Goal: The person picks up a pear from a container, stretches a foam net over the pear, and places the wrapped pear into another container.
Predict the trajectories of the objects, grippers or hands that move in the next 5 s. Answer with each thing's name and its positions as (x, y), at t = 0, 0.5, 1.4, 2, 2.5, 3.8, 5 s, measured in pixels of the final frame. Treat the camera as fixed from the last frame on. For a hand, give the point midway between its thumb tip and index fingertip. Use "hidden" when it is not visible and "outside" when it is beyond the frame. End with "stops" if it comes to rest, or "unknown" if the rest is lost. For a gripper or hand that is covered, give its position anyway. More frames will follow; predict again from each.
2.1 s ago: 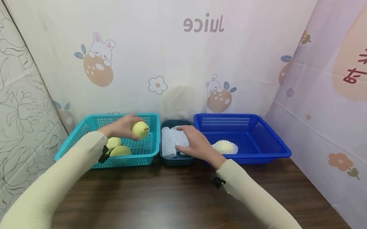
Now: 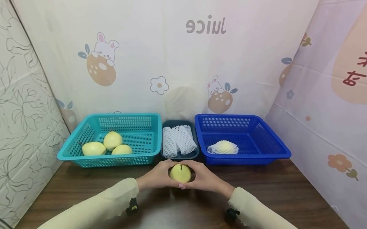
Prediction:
white foam net sleeve: (183, 139) (183, 139) (183, 139) (182, 136) (182, 135) (187, 135) (191, 148)
left hand: (190, 177) (188, 178) (187, 178) (187, 178) (186, 177) (186, 177) (175, 156)
right hand: (184, 176) (183, 177) (190, 168) (190, 148) (188, 146) (198, 123) (205, 137)

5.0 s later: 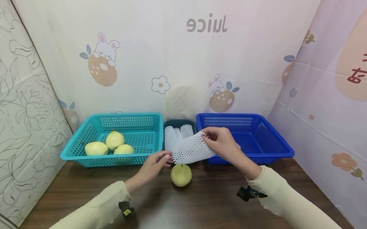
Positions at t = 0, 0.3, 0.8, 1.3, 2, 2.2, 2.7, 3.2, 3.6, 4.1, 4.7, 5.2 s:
white foam net sleeve: (192, 148) (191, 147) (188, 149) (180, 146) (179, 153) (177, 153) (178, 155) (180, 159) (181, 163) (182, 168) (182, 171) (181, 173)
left hand: (177, 156) (177, 151) (180, 146) (177, 143) (182, 146) (181, 147) (179, 147) (178, 150) (178, 157) (178, 163) (177, 167) (176, 170)
right hand: (207, 137) (206, 136) (202, 138) (199, 142) (185, 154) (188, 153) (192, 150) (192, 153) (193, 159) (195, 163) (196, 168) (195, 172)

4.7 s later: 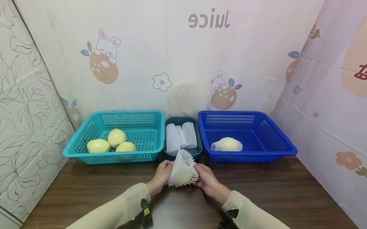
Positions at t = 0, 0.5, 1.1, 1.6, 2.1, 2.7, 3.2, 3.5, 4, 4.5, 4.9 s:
yellow pear: (183, 174) (183, 175) (183, 172) (183, 165) (183, 162) (183, 161) (185, 159) (184, 159) (188, 149) (202, 127) (211, 116)
white foam net sleeve: (183, 169) (183, 171) (183, 169) (184, 163) (184, 162) (183, 161) (184, 158) (184, 158) (187, 148) (200, 126) (207, 114)
left hand: (178, 165) (177, 167) (178, 166) (178, 160) (182, 158) (184, 155) (186, 153) (185, 154) (185, 158) (169, 143) (162, 145)
right hand: (197, 166) (197, 170) (197, 169) (195, 162) (193, 162) (199, 152) (189, 159) (189, 159) (193, 149) (206, 127) (214, 116)

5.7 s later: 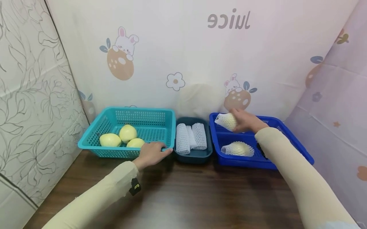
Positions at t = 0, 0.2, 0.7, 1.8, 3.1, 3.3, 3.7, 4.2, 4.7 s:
yellow pear: (230, 122) (231, 123) (229, 130) (233, 136) stops
white foam net sleeve: (227, 122) (228, 123) (227, 130) (230, 136) stops
left hand: (174, 150) (174, 150) (174, 151) (174, 152) (174, 152) (174, 152) (168, 141) (142, 124) (132, 122)
right hand: (238, 122) (239, 124) (238, 131) (235, 129) (227, 156) stops

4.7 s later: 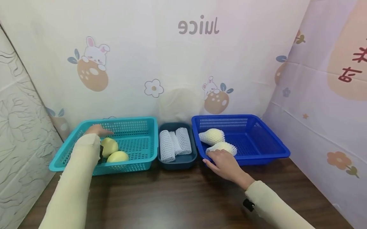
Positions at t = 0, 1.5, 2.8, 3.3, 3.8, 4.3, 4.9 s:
yellow pear: (109, 147) hidden (169, 141) (172, 148) (173, 156) (174, 166) (176, 175)
right hand: (210, 160) (207, 148) (173, 143) (177, 147) (178, 156) (179, 166) (182, 176)

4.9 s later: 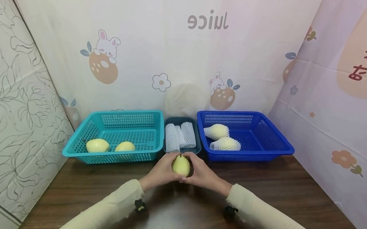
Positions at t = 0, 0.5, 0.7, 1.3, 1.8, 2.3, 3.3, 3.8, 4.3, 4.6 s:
yellow pear: (181, 167) (182, 172) (182, 173) (182, 174) (182, 176) (182, 177) stops
white foam net sleeve: (172, 138) (172, 138) (172, 138) (172, 138) (172, 138) (172, 138) (171, 139) (174, 136) (179, 120) (187, 121)
left hand: (191, 168) (190, 172) (190, 173) (191, 176) (190, 177) (190, 178) stops
right hand: (186, 168) (187, 173) (187, 175) (187, 177) (189, 151) (177, 139) (177, 142) (179, 126) (191, 111) (203, 114)

